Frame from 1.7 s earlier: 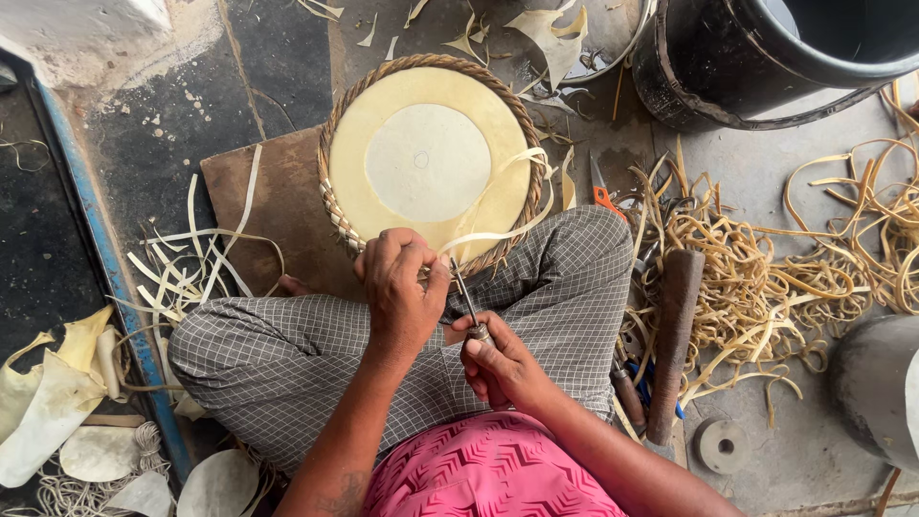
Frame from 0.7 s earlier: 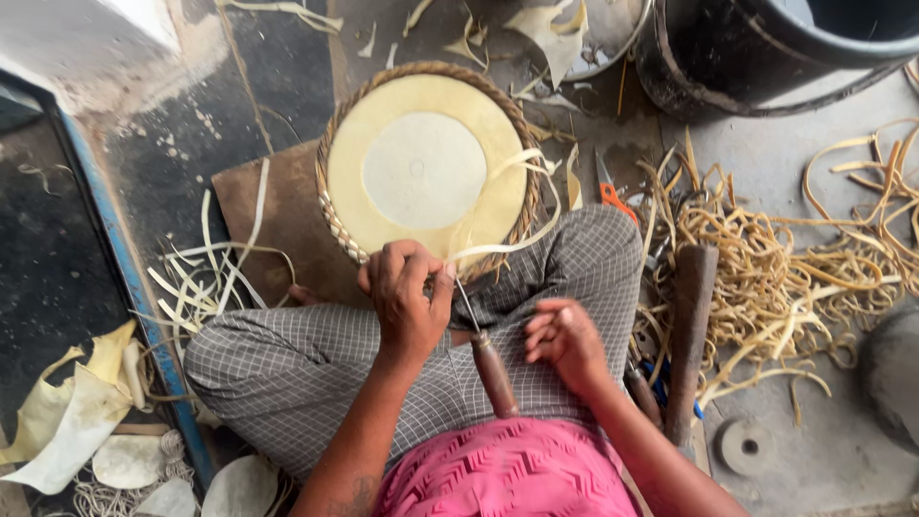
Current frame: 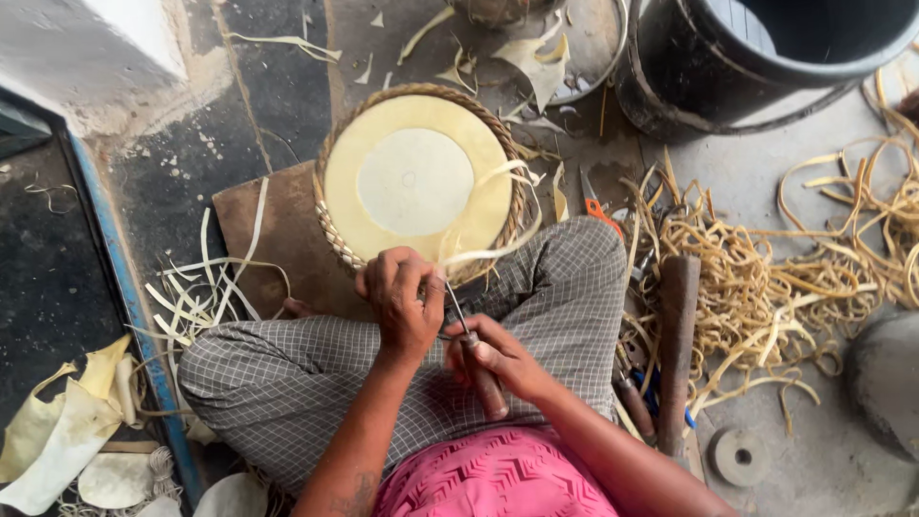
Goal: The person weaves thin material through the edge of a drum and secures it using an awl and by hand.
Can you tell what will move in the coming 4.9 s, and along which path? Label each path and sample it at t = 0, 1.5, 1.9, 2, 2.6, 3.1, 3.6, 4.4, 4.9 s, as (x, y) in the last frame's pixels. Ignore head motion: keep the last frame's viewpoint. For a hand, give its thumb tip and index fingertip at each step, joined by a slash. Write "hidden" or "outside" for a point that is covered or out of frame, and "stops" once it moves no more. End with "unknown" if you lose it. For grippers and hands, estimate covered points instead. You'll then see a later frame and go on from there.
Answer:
drum with cream skin and braided rim: (418, 182) (421, 179) (426, 179) (426, 182) (433, 178) (421, 181) (415, 170) stops
wooden-handled awl: (475, 356) (556, 367) (556, 367) (556, 367) hidden hidden (557, 382) (521, 226) (528, 210)
thin pale rawhide strip: (510, 247) (465, 240) (480, 299) (480, 299) (529, 346) (528, 386) (477, 308) stops
left hand: (441, 270)/(430, 269) (442, 279)/(439, 271) (456, 298)/(444, 271) (457, 301)/(444, 271) (448, 302)/(438, 282) (442, 285)/(430, 268) (460, 282)/(436, 264) (454, 176)/(427, 152) (474, 180)/(428, 156)
right hand: (477, 346)/(454, 334) (471, 286)/(479, 303) (559, 311)/(553, 295) (507, 302)/(503, 298) (535, 333)/(543, 354) (529, 404)/(524, 400) (566, 396)/(564, 372) (524, 263)/(527, 213) (536, 236)/(509, 205)

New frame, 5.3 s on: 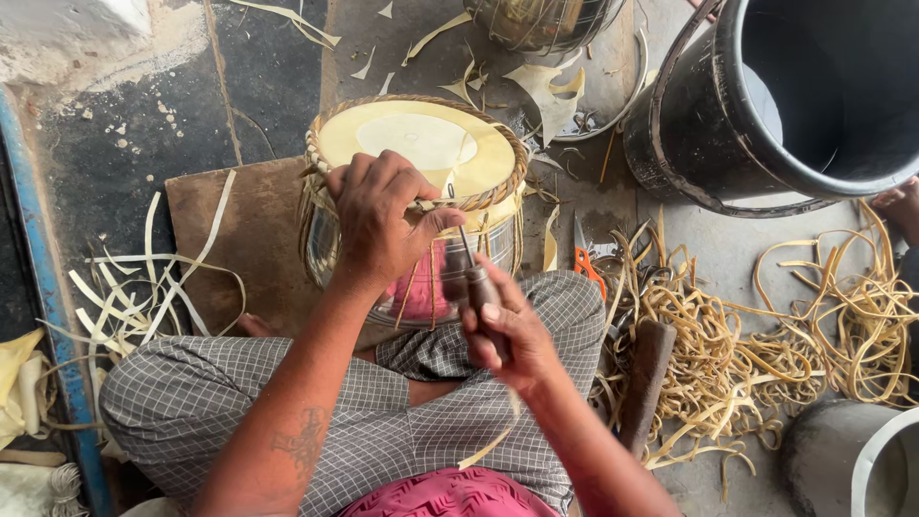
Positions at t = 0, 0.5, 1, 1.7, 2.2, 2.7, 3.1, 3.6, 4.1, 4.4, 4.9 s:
drum with cream skin and braided rim: (415, 201) (409, 208) (414, 213) (419, 208) (424, 206) (432, 207) stops
wooden-handled awl: (478, 284) (469, 306) (467, 316) (467, 323) (471, 317) (469, 320) (469, 322) (483, 310) (489, 439) (478, 443) (476, 440)
left hand: (471, 219)/(429, 197) (451, 236)/(430, 221) (446, 262)/(437, 245) (439, 267)/(426, 256) (451, 272)/(439, 254) (445, 248)/(429, 240) (454, 259)/(441, 249) (457, 260)/(439, 248) (443, 243)/(432, 231) (454, 248)/(442, 244) (457, 268)/(448, 257)
right hand: (480, 315)/(480, 256) (461, 333)/(468, 280) (463, 342)/(460, 288) (469, 348)/(453, 293) (470, 342)/(454, 290) (474, 345)/(451, 294) (470, 345)/(452, 293) (467, 329)/(485, 295) (501, 441)/(484, 402) (496, 464)/(470, 437) (492, 463)/(472, 420)

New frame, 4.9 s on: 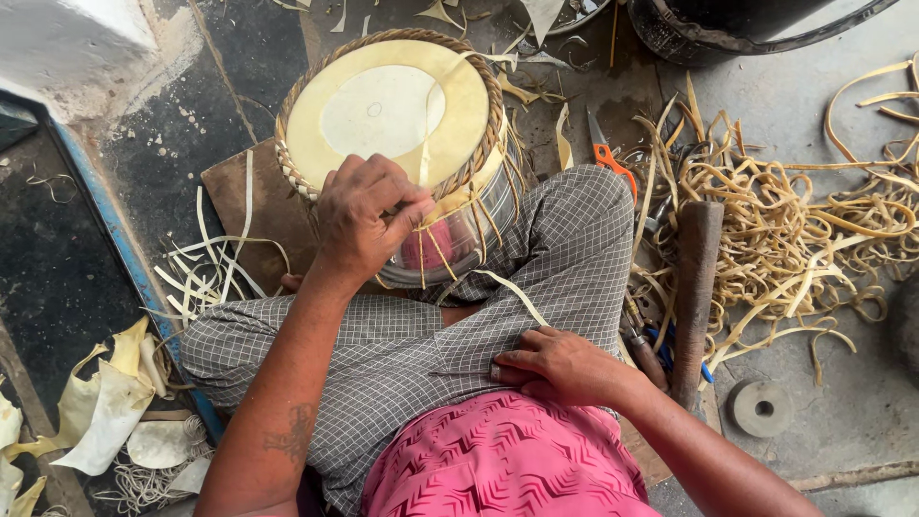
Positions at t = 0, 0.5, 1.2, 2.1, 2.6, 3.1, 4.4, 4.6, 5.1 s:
drum with cream skin and braided rim: (396, 149) (397, 149) (395, 141) (378, 160) (364, 165) (362, 158) (386, 180) stops
wooden-handled awl: (501, 373) (501, 350) (501, 350) (545, 336) (501, 164) (354, 218) (381, 226) stops
thin pale rawhide strip: (517, 293) (517, 293) (517, 293) (517, 293) (517, 293) hidden (501, 349) (456, 345) (419, 376)
left hand: (432, 207)/(420, 198) (434, 203)/(417, 196) (433, 216)/(434, 210) (443, 273)/(412, 266) (442, 280)/(412, 274) (426, 271)/(411, 274) (488, 353)/(494, 328) (390, 348)/(396, 346) (394, 368)/(392, 368)
right hand: (523, 394)/(498, 356) (489, 329)/(480, 294) (450, 222)/(461, 224) (546, 359)/(531, 311) (559, 135)/(548, 65) (339, 237)/(315, 200) (526, 350)/(536, 344) (546, 333)/(544, 335) (464, 369)/(467, 364)

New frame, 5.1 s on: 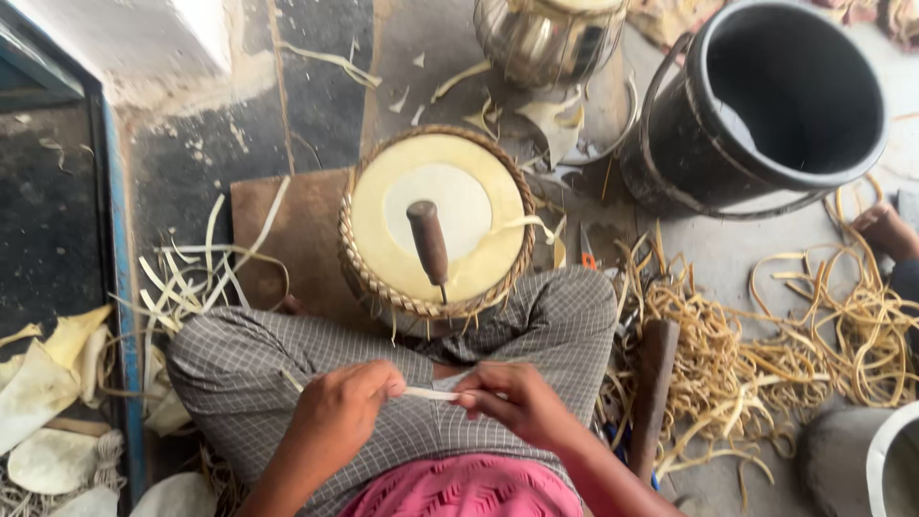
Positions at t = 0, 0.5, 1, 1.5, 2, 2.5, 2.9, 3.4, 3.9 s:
wooden-handled awl: (432, 256) (432, 256) (432, 256) (450, 251) (449, 252) (460, 251) (463, 231) (485, 327) (505, 410)
thin pale rawhide strip: (422, 393) (336, 392) (329, 383) (329, 380) (325, 378) (324, 375) (322, 373) (456, 273) (456, 273)
left hand: (391, 386)/(388, 386) (466, 397)/(456, 379) (454, 341)/(443, 343) (436, 328)/(433, 324) (447, 327)/(445, 322) (447, 323)/(436, 322) (467, 341)/(466, 302) (469, 332)/(467, 304) (435, 356)/(421, 338)
right hand: (460, 397)/(458, 395) (457, 398)/(459, 385) (468, 306)/(473, 294) (434, 201)/(440, 193) (432, 202)/(439, 194) (457, 208)/(456, 197) (442, 224)/(469, 187) (481, 166)/(479, 130) (488, 348)/(489, 343)

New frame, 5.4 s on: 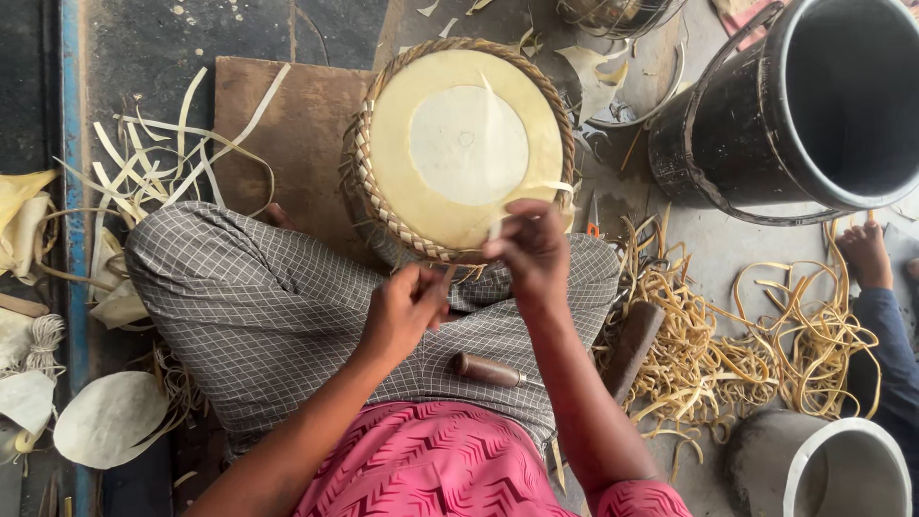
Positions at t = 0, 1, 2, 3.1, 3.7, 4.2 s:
drum with cream skin and braided rim: (461, 158) (461, 158) (478, 152) (462, 124) (460, 115) (486, 126)
wooden-handled awl: (498, 373) (498, 373) (491, 366) (558, 178) (557, 281) (496, 325)
thin pale rawhide strip: (492, 230) (526, 254) (553, 258) (517, 180) stops
left hand: (447, 287)/(444, 290) (445, 265)/(444, 276) (463, 268)/(470, 249) (479, 264)/(487, 233) (475, 263)/(482, 230) (470, 260)/(482, 232)
right hand: (479, 243)/(506, 206) (466, 234)/(471, 237) (474, 383)/(471, 356) (630, 181)/(583, 188) (566, 312)/(543, 267) (501, 341)/(501, 308)

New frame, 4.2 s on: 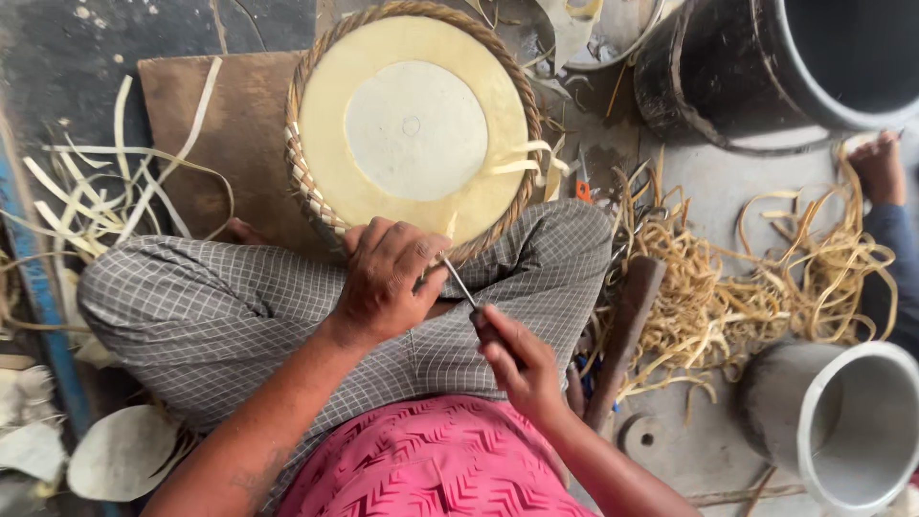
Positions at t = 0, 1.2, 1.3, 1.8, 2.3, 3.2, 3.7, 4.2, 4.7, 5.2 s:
drum with cream skin and braided rim: (414, 136) (425, 167) stops
wooden-handled awl: (485, 326) (477, 366) (477, 366) (477, 366) (477, 366) (477, 366) (460, 337) (458, 339) (457, 337) (458, 348)
thin pale rawhide strip: (485, 168) (479, 295) (481, 312) (414, 302) (460, 269) (450, 169) (509, 284) (510, 274) (510, 265) (513, 289)
left hand: (439, 272)/(443, 242) (435, 241)/(445, 229) (416, 220)/(413, 217) (477, 338)/(477, 315) (496, 335)/(492, 322) (406, 261)/(389, 263) (396, 266)/(384, 264) (407, 262)/(393, 263) (412, 262)/(400, 264) (434, 256)/(423, 251)
right hand: (493, 341)/(490, 304) (524, 346)/(506, 344) (555, 387)/(539, 382) (465, 347)/(467, 338) (493, 348)/(497, 323) (482, 320)/(497, 284) (443, 338)/(441, 343) (439, 339)/(438, 345) (438, 338)/(439, 343) (442, 345)/(422, 323)

